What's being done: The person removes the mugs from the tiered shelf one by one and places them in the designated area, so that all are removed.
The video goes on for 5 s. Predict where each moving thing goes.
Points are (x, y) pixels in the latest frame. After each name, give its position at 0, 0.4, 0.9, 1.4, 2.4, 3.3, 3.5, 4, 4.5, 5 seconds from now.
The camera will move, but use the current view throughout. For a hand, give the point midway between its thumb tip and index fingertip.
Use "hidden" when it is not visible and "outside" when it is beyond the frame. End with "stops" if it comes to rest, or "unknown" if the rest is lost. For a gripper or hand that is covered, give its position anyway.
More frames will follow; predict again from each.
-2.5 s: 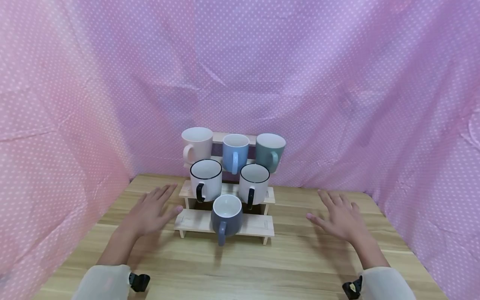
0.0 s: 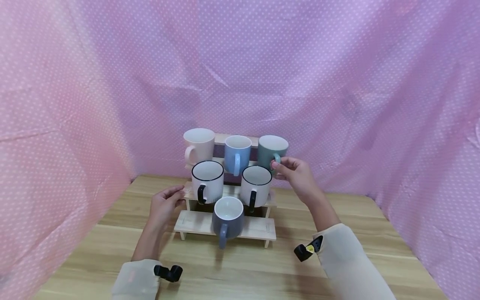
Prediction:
green mug: (272, 152) (273, 153) (276, 154) (296, 155) (340, 180) (348, 194) stops
right hand: (271, 165) (275, 160) (286, 158) (307, 161) (347, 185) (355, 201) (356, 201) (357, 202) (361, 199) (359, 185)

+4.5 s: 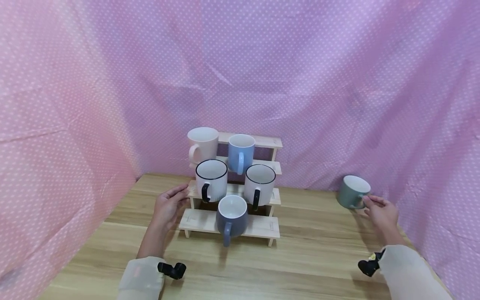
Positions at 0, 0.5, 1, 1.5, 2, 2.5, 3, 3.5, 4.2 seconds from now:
right hand: (366, 199) (364, 184) (340, 170) (308, 163) (285, 156) (263, 155) (244, 162) (236, 163) (237, 162)

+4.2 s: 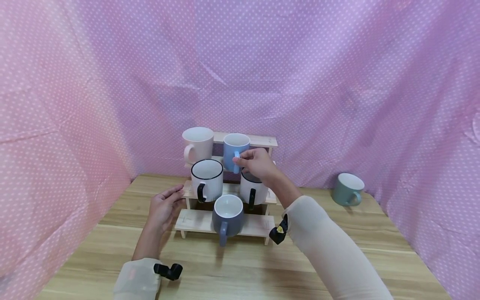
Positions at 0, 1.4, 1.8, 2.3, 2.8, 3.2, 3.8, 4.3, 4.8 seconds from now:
light blue mug: (236, 152) (246, 132) (263, 128) (287, 130) (306, 139) (315, 149) (320, 168) (321, 180) (322, 188)
right hand: (232, 161) (245, 144) (262, 140) (288, 141) (308, 148) (319, 159) (324, 177) (326, 188) (327, 196)

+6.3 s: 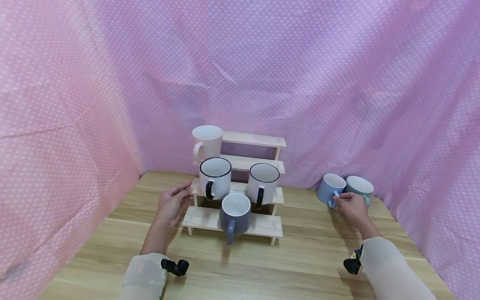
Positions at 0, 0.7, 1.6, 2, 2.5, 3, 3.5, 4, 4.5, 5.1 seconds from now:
right hand: (338, 200) (327, 177) (288, 155) (268, 154) (246, 153) (228, 155) (212, 156) (198, 155) (191, 158) (193, 156)

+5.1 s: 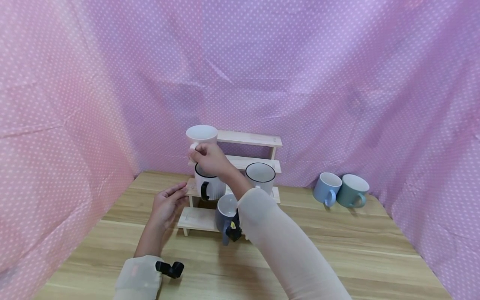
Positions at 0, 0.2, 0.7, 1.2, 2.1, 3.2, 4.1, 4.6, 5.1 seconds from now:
pale pink mug: (202, 142) (202, 142) (203, 141) (202, 140) (197, 140) (223, 129) (281, 124) (308, 133) (312, 149)
right hand: (187, 156) (187, 155) (187, 151) (188, 149) (189, 146) (218, 134) (278, 131) (305, 140) (311, 156)

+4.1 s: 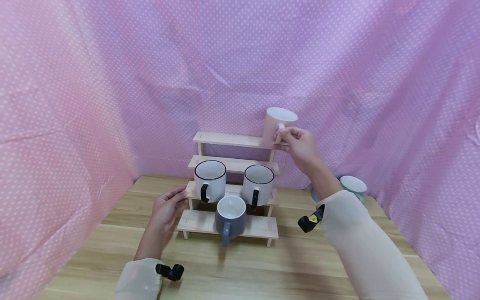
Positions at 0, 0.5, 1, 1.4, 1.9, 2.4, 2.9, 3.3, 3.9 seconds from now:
pale pink mug: (279, 127) (306, 135) (310, 150) (307, 163) (301, 180) (301, 187) (303, 184) stops
right hand: (276, 133) (303, 141) (309, 157) (308, 171) (304, 187) (303, 193) (305, 192) (305, 195) (308, 195)

